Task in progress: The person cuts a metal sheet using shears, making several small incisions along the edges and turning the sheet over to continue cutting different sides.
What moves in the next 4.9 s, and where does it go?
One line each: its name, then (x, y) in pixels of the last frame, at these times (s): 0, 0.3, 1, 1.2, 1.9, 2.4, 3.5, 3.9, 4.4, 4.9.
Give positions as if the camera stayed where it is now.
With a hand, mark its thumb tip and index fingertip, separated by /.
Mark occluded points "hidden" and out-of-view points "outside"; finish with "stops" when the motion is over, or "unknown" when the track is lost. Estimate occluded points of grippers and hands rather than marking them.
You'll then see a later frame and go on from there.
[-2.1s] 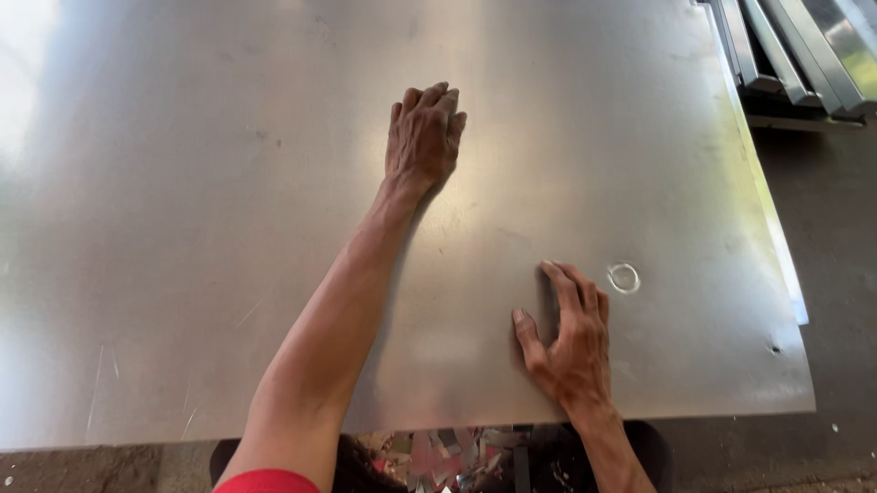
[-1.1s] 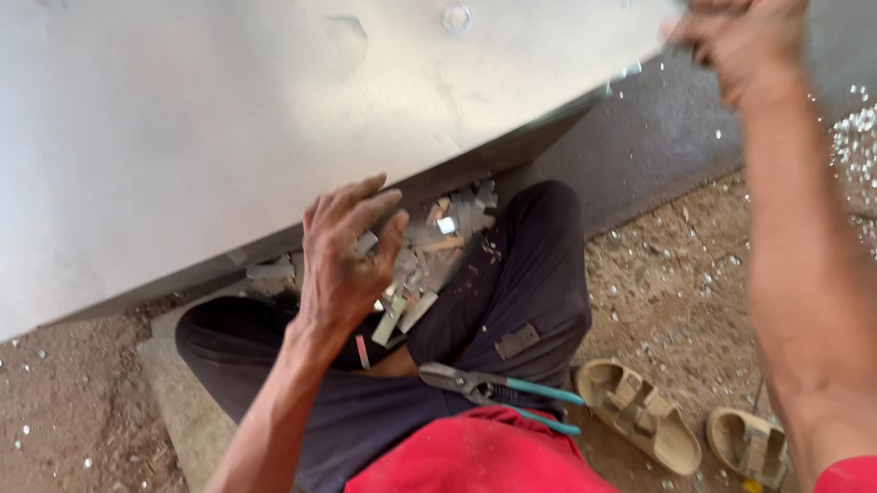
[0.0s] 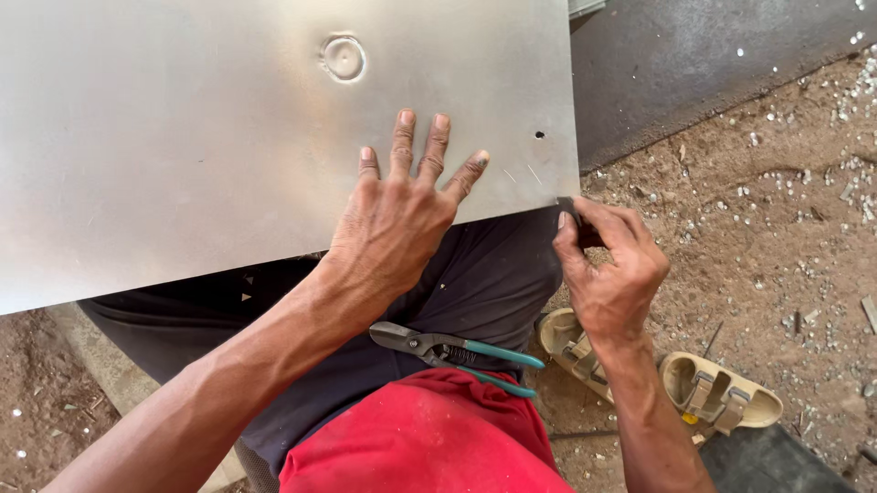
large silver metal sheet: (281, 130) (288, 136) (282, 136) (281, 135) (264, 115) (176, 216) (208, 175) (252, 163) (246, 170) (232, 173)
teal-handled metal shears: (449, 352) (449, 352) (449, 352) (449, 352) (445, 315) (435, 295) (458, 303) (466, 279) (457, 279) (433, 252)
small dark notched marking gauge: (571, 216) (508, 241) (567, 215) (481, 233) (516, 210) stops
left hand: (419, 213)/(481, 149) (427, 215)/(484, 151) (429, 218)/(475, 160) (435, 223)/(475, 164) (373, 175)/(382, 164) (262, 351)/(258, 316) (366, 211)/(383, 211) (398, 204)/(413, 205) (392, 219)/(399, 209) (378, 240)/(386, 232)
right hand: (561, 219)/(574, 204) (518, 214)/(522, 213) (554, 219)/(563, 207) (474, 224)/(486, 205) (500, 335)/(506, 319) (474, 341)/(467, 319) (453, 376)/(430, 334) (450, 356)/(428, 309) (440, 339)/(429, 327) (401, 319)/(399, 307)

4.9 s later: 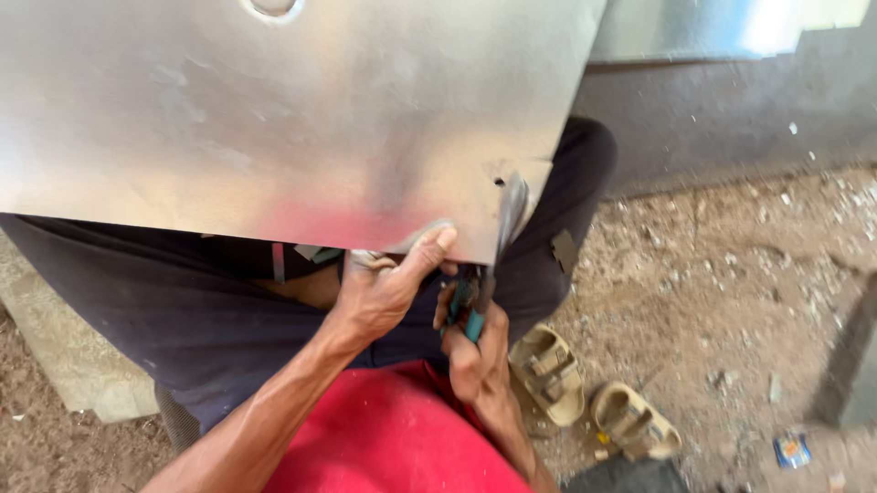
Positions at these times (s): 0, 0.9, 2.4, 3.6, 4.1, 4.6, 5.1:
large silver metal sheet: (295, 120) (290, 71) (404, 68) (224, 135) (226, 126) (216, 123) (276, 116)
teal-handled metal shears: (486, 267) (539, 296) (540, 252) (412, 281) (399, 279) (468, 287) (483, 284)
left hand: (440, 243)/(445, 234) (483, 250)/(465, 218) (565, 192)/(557, 180) (301, 291)/(271, 233) (311, 295)/(298, 248) (284, 284)/(296, 250) (459, 213)/(465, 201)
right hand: (444, 333)/(436, 315) (515, 355)/(502, 344) (505, 311)/(491, 287) (467, 335)/(461, 306) (458, 319)/(460, 308) (497, 351)/(482, 332) (463, 359)/(449, 338)

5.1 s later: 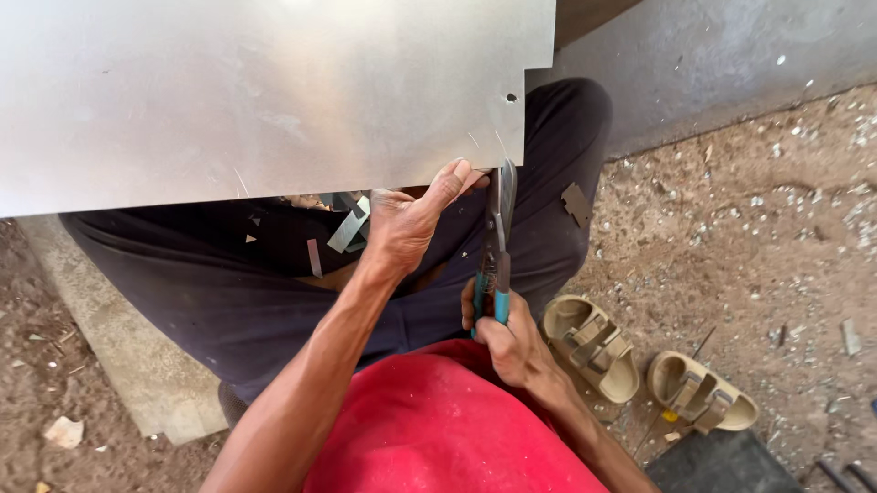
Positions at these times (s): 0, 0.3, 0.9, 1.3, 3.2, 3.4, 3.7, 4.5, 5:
large silver metal sheet: (267, 96) (279, 106) (233, 89) (232, 102) (203, 93) (141, 86) (55, 165) (84, 174) (143, 175)
teal-handled metal shears: (496, 249) (496, 251) (496, 270) (460, 219) (575, 223) (611, 116) (431, 211) (335, 183) (346, 218)
left hand: (459, 173)/(464, 162) (464, 176)/(465, 163) (246, 158)/(258, 158) (305, 159)/(346, 166) (67, 236)/(62, 225) outside (124, 214)/(146, 204) (142, 223)/(166, 210) (323, 181)/(320, 140)
right hand: (484, 323)/(467, 306) (482, 318)/(473, 311) (505, 332)/(495, 321) (501, 287)/(485, 265) (608, 255)/(577, 208) (671, 176)/(655, 117) (456, 267)/(444, 255) (393, 206)/(397, 201) (345, 305)/(343, 296)

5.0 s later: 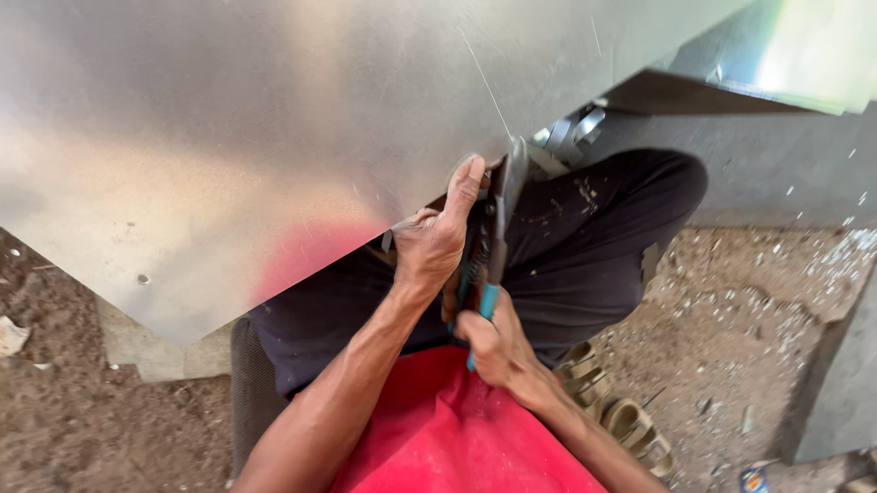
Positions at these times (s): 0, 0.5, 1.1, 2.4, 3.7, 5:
large silver metal sheet: (295, 130) (307, 114) (310, 107) (327, 92) (275, 146) (399, 114)
teal-handled metal shears: (491, 246) (517, 224) (548, 328) (552, 345) stops
small dark notched marking gauge: (650, 260) (650, 260) (650, 260) (650, 260) hidden (611, 216)
left hand: (457, 198)/(479, 164) (482, 154)/(485, 150) (488, 153)/(491, 145) (491, 145)/(494, 138) (276, 330)/(279, 327) (485, 235)/(477, 272)
right hand: (462, 327)/(454, 315) (521, 280)/(527, 271) (573, 378)/(571, 371) (534, 202)/(537, 174) (613, 131)/(603, 117) (618, 258)/(604, 236)

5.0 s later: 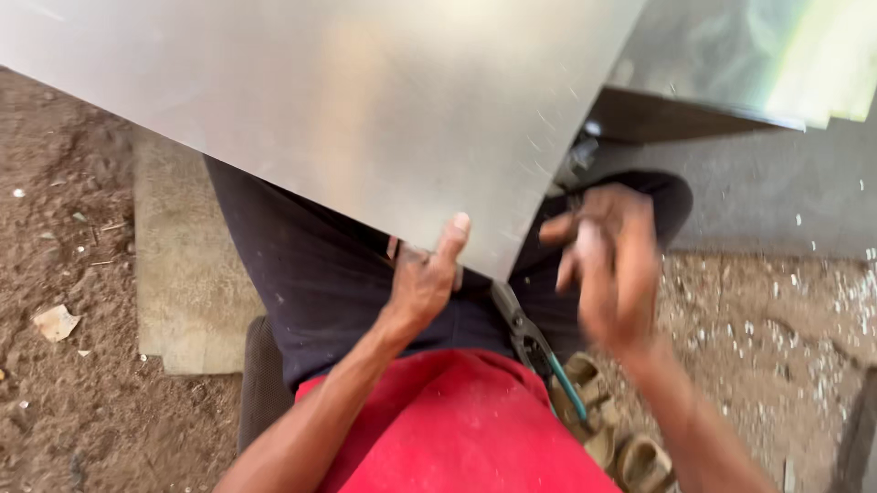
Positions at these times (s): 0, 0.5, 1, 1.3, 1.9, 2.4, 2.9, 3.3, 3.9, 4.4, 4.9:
large silver metal sheet: (377, 107) (364, 105) (383, 94) (456, 88) (495, 111) (496, 114) (402, 117) (348, 65) (327, 72) (335, 66) (322, 63)
teal-handled metal shears: (534, 345) (534, 345) (525, 340) (538, 346) (587, 311) (587, 295) (516, 331) (442, 260) (432, 247) (430, 251) (424, 228)
small dark notched marking gauge: (575, 208) (545, 193) (538, 293) stops
small rectangular metal offcut: hidden hidden hidden hidden hidden hidden hidden hidden (300, 208) (333, 227) (340, 231)
left hand: (455, 221)/(449, 259) (450, 225)/(450, 261) (423, 200)/(421, 195) (563, 205)/(561, 203) (597, 223)/(587, 227) (594, 219)/(596, 229) (349, 208)/(347, 189) (320, 235)/(329, 228) (318, 237)/(327, 232) (348, 247)/(353, 249) (359, 253)/(359, 253)
right hand: (575, 238)/(565, 221) (566, 200)/(540, 185) (561, 422)/(576, 376) (556, 425)/(558, 394) (580, 379)/(552, 348) (575, 352)/(562, 347) (529, 371)/(518, 356) (474, 324)/(446, 298) (454, 300)/(447, 289) (439, 286)/(440, 279) (457, 268)/(457, 265)

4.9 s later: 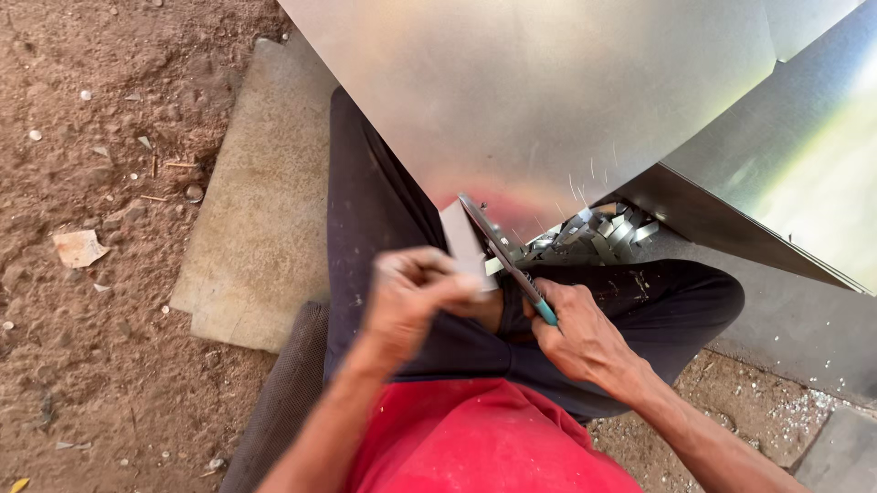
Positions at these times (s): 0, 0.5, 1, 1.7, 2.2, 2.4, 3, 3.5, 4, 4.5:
large silver metal sheet: (534, 89) (558, 76) (451, 71) (475, 76) (554, 130) (606, 167) (602, 164) (463, 149) (438, 116) (428, 129)
teal-handled metal shears: (511, 264) (598, 329) (491, 256) (498, 227) (577, 362) (603, 358) (604, 350) (533, 340) (511, 293) (493, 254)
left hand: (479, 276)/(475, 274) (509, 250)/(493, 235) (347, 226)/(359, 207) (320, 155)/(333, 169) (624, 285)/(618, 274) (654, 301)/(651, 294) (646, 303)/(643, 293) (468, 277)/(461, 265) (397, 265)/(393, 234) (381, 238)/(388, 229)
right hand: (540, 318)/(537, 313) (590, 376)/(582, 370) (527, 332)/(501, 305) (551, 289)/(536, 272) (543, 414)/(530, 365) (564, 406)/(560, 357) (570, 388)/(562, 363) (568, 389)/(563, 367) (538, 356)/(520, 330) (526, 312)/(522, 301)

